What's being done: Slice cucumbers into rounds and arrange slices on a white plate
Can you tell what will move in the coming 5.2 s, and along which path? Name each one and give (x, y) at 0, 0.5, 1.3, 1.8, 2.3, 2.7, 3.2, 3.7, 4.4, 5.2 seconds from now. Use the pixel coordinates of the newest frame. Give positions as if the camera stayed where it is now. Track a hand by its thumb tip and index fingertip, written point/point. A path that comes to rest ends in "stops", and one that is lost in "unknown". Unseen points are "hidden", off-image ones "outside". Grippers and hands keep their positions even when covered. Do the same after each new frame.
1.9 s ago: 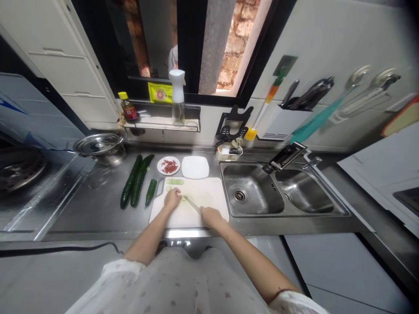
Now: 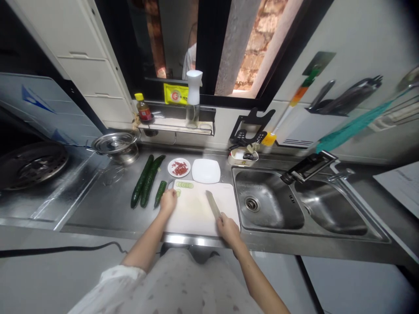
kitchen knife: (215, 208) (214, 209) (213, 210) (211, 212) (209, 220) (208, 220) (206, 219) (204, 215) stops
cucumber slice: hidden (190, 185) (193, 191) (194, 202) stops
left hand: (174, 193)/(176, 194) (188, 187)/(189, 184) (191, 190)/(191, 190) (190, 201)/(192, 199) (188, 200)/(189, 195) stops
right hand: (220, 218)/(220, 216) (219, 218)/(219, 217) (218, 219)/(218, 219) (217, 220)/(216, 220) (216, 228)/(215, 229) (215, 229)/(215, 229) (214, 230)/(212, 227) (213, 225)/(209, 223) (214, 227)/(211, 225) (212, 222)/(209, 221)

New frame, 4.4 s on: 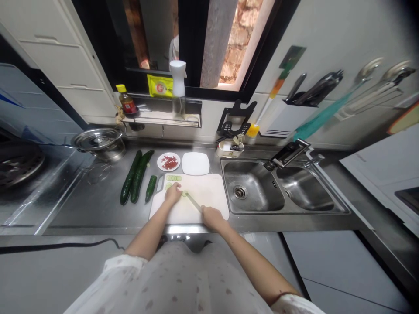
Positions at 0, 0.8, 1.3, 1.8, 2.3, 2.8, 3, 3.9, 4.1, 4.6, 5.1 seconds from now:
kitchen knife: (197, 205) (195, 204) (195, 203) (194, 200) (200, 206) (209, 202) (208, 202) (208, 201) stops
cucumber slice: (185, 194) (184, 193) (184, 193) (184, 194) (185, 194) (186, 193) (186, 192) (169, 189) (169, 189) hidden hidden
left hand: (180, 192)/(180, 187) (180, 192)/(180, 187) (180, 192)/(180, 187) (181, 191)/(180, 187) (180, 191)/(181, 187) (183, 194)/(184, 191) (183, 194)/(184, 192) (164, 190)/(166, 188) (165, 190)/(166, 188) (177, 179)/(178, 175) (178, 178)/(179, 178)
right hand: (205, 213)/(203, 212) (203, 209)/(201, 209) (204, 210)/(200, 209) (203, 204)/(201, 205) (209, 214)/(205, 212) (212, 207)/(211, 208) stops

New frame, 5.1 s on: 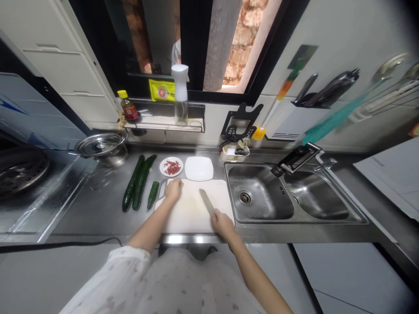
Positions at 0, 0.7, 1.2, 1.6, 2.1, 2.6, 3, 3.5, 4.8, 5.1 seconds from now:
kitchen knife: (209, 207) (209, 208) (209, 208) (208, 208) (210, 209) (205, 218) (205, 216) stops
cucumber slice: (181, 184) (192, 202) stops
left hand: (181, 184)/(182, 183) (188, 201)/(190, 198) (187, 199)/(189, 197) (187, 200)/(188, 196) (185, 198)/(187, 195) (184, 199)/(186, 190) (185, 199)/(186, 191) (186, 199)/(184, 194) stops
right hand: (214, 214)/(214, 215) (214, 215)/(213, 215) (213, 215)/(213, 215) (213, 215)/(213, 215) (215, 218)/(216, 219) (215, 228)/(214, 227) (214, 227)/(212, 226) (214, 225)/(211, 222) stops

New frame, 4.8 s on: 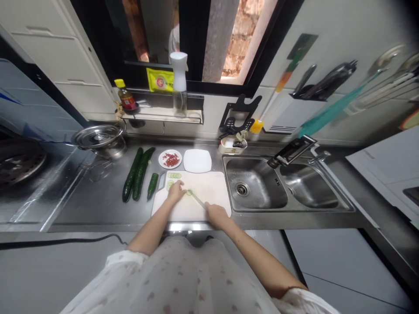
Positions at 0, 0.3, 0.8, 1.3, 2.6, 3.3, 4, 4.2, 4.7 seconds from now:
kitchen knife: (201, 202) (202, 203) (202, 204) (200, 201) (204, 204) (210, 207) (207, 201) stops
cucumber slice: (189, 192) (189, 192) (190, 192) (189, 192) (189, 192) (189, 191) (191, 192) (191, 191) (170, 190)
left hand: (185, 190)/(183, 185) (185, 190)/(183, 185) (185, 190)/(183, 185) (185, 190)/(183, 185) (185, 190)/(183, 185) (187, 192)/(186, 188) (188, 191)/(188, 191) (187, 191)/(187, 191) (169, 190)/(169, 190)
right hand: (210, 211)/(206, 208) (211, 212)/(207, 209) (211, 213)/(208, 210) (210, 211)/(206, 207) (213, 212)/(209, 208) (214, 213)/(214, 214) (211, 208)/(211, 209) stops

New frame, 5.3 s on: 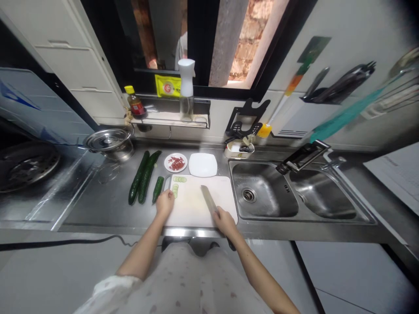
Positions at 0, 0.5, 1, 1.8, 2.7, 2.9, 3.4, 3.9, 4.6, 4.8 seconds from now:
kitchen knife: (211, 204) (213, 204) (214, 206) (213, 208) (206, 210) stops
cucumber slice: hidden hidden (184, 179) (194, 193) stops
left hand: (171, 195)/(173, 195) (175, 190)/(176, 189) (182, 180)/(184, 179) (192, 193)/(191, 191) stops
right hand: (216, 213)/(214, 213) (218, 213)/(217, 212) (218, 214)/(217, 212) (217, 216)/(217, 216) (214, 220)/(213, 219) (214, 220)/(212, 219) (213, 221)/(210, 218) (211, 218)/(207, 214) (216, 225)/(211, 220) (213, 222)/(209, 217)

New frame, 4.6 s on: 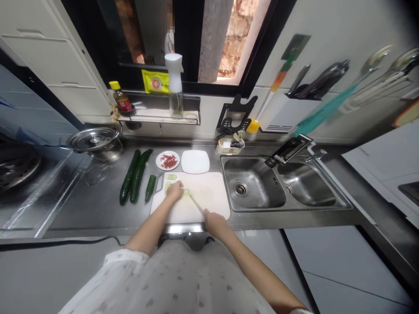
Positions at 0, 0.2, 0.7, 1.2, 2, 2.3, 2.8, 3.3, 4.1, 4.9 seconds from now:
cucumber slice: (186, 192) (186, 191) (186, 192) (186, 192) (187, 191) (186, 191) (169, 195) (167, 196) hidden hidden
left hand: (182, 189)/(182, 187) (182, 189)/(182, 187) (182, 189)/(182, 187) (182, 189)/(182, 187) (183, 191)/(184, 190) (184, 191)/(183, 192) (167, 195)/(167, 195) (163, 196)/(164, 195) (167, 188)/(168, 187) (172, 178)/(174, 175)
right hand: (209, 219)/(205, 215) (207, 216)/(203, 212) (204, 212)/(200, 209) (205, 213)/(201, 209) (211, 212)/(209, 211) stops

